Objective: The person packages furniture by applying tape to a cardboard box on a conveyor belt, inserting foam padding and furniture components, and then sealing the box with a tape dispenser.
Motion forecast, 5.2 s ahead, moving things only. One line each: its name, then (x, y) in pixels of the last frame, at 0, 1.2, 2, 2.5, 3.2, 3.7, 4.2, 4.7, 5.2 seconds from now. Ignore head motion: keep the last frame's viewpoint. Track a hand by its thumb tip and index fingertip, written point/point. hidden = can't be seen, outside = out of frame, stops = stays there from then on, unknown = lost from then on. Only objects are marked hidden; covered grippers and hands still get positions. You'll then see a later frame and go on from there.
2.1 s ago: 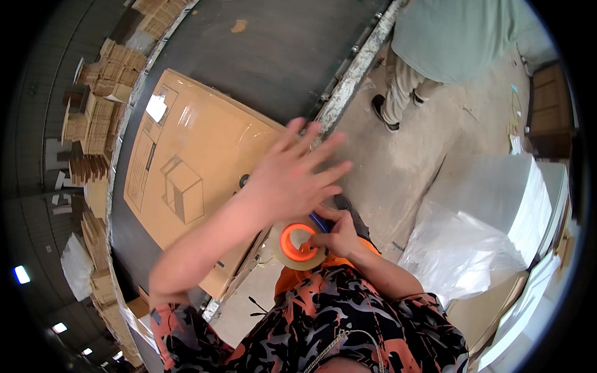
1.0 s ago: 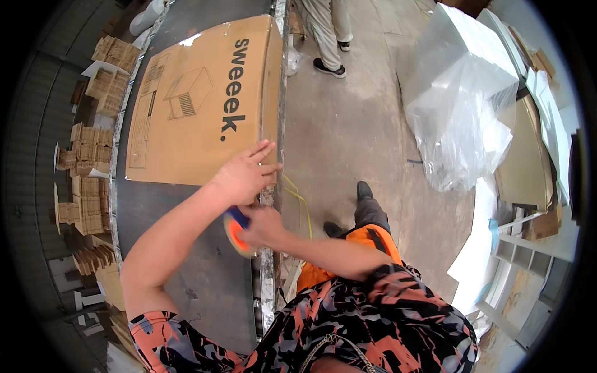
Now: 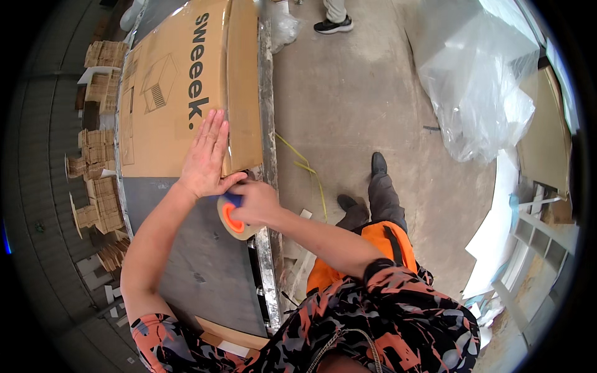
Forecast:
sweeek cardboard box: (187, 93) (187, 93) (178, 84) (179, 41) (179, 41) (179, 41) (179, 37) (186, 48) (187, 44)
orange and blue tape dispenser: (235, 214) (288, 198) (338, 22) outside (325, 37) (286, 8) (312, 37) outside outside
left hand: (246, 178)/(228, 122) (249, 166)/(232, 116) (252, 26)/(231, 29) (270, 5)/outside (262, 3)/(239, 1) outside/(249, 1) outside/(248, 4) (238, 46)/(202, 49) (235, 53)/(206, 64)
right hand: (234, 217)/(225, 192) (290, 198)/(264, 187) (344, 20)/(331, 13) outside (321, 31)/(302, 46) (289, 2)/(266, 17) (315, 37)/(280, 33) outside outside

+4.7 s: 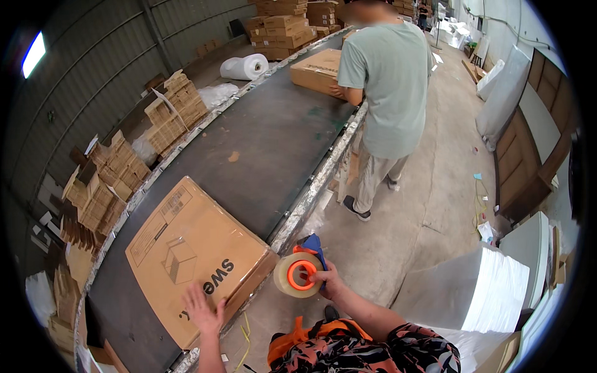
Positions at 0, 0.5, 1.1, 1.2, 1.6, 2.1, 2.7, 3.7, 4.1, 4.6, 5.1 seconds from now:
sweeek cardboard box: (198, 259) (199, 255) (194, 253) (192, 252) (177, 223) (174, 212) (181, 219) stops
orange and blue tape dispenser: (301, 270) (293, 277) (270, 252) (270, 255) (239, 212) (253, 241) (260, 274) (191, 359) (175, 346) (149, 357) outside
left hand: (227, 299)/(203, 284) (223, 302)/(201, 291) (221, 327)/(191, 317) (222, 328)/(192, 318) (197, 284)/(170, 276) (191, 263)/(166, 254) (236, 307)/(231, 298) (196, 365)/(196, 366) (188, 361)/(194, 368) outside outside
right hand: (311, 280)/(305, 258) (302, 285)/(294, 265) (276, 258)/(283, 238) (276, 258)/(284, 236) (242, 217)/(246, 199) (259, 246)/(262, 227) (268, 277)/(273, 255) (196, 361)/(182, 350) (173, 342)/(164, 339) (149, 355)/(140, 351) outside

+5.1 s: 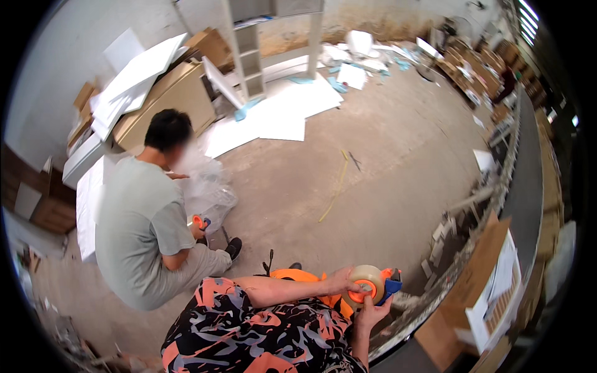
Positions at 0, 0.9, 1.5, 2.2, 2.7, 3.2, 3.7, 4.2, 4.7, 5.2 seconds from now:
orange and blue tape dispenser: (369, 286) (356, 161) (338, 110) (368, 84) (372, 131) (294, 201) (211, 242) (107, 209) (121, 211) hidden
left hand: (359, 289)/(365, 276) (360, 152)/(362, 154) (349, 87)/(348, 90) (373, 73)/(378, 76) (376, 107)/(384, 116) (303, 153)/(296, 163) (243, 252)/(238, 266) (169, 327)/(165, 332) (203, 354)/(213, 355) (84, 333)/(86, 335)
right hand: (366, 293)/(387, 283) (383, 128)/(370, 124) (352, 88)/(362, 82) (387, 75)/(395, 85) (375, 101)/(371, 125) (291, 172)/(277, 186) (199, 236)/(202, 233) (100, 214)/(105, 212) (92, 206)/(95, 197) unknown

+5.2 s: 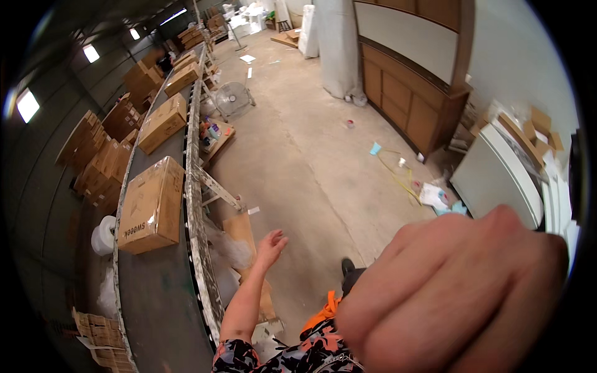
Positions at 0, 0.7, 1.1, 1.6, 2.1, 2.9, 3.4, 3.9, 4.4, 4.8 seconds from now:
clear water bottle with purple label and handle: (214, 130) (214, 130) (214, 130) (214, 130) (214, 130) hidden hidden (217, 119) (222, 121) (207, 107)
purple bottle cap: hidden hidden (211, 116) (211, 116) (211, 116) hidden hidden (198, 73) (189, 60) (197, 65)
left hand: (286, 239)/(281, 232) (259, 252)/(259, 258) (234, 137)/(232, 140) (258, 185)/(262, 185) (263, 150)/(263, 154) (275, 99)/(282, 101) (219, 95)/(212, 99) (212, 82)/(199, 90) (210, 76)/(197, 82) (192, 61)/(183, 61)
right hand: (475, 355)/(468, 329) (261, 29)/(262, 28) (261, 35)/(266, 40) (226, 75)/(226, 75) (220, 101)/(221, 101) (229, 122)/(227, 121) (215, 90)/(214, 91) (200, 73)/(197, 74) (193, 62)/(191, 61) (202, 66)/(198, 66)

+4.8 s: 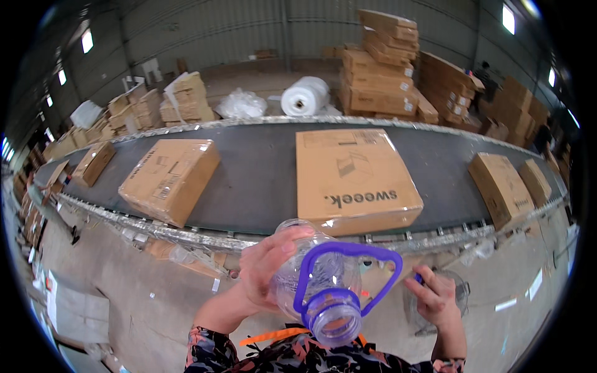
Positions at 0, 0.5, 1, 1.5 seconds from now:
clear water bottle with purple label and handle: (317, 280) (293, 233) (248, 166) (238, 185)
purple bottle cap: (419, 279) (411, 270) (404, 262) (398, 255)
left hand: (315, 297)/(302, 248) (273, 265)/(230, 242) (221, 224)/(95, 311) (186, 250)/(92, 324)
right hand: (417, 295)/(406, 284) (410, 274)/(402, 265) (405, 267)/(390, 257) (405, 266)/(391, 260)

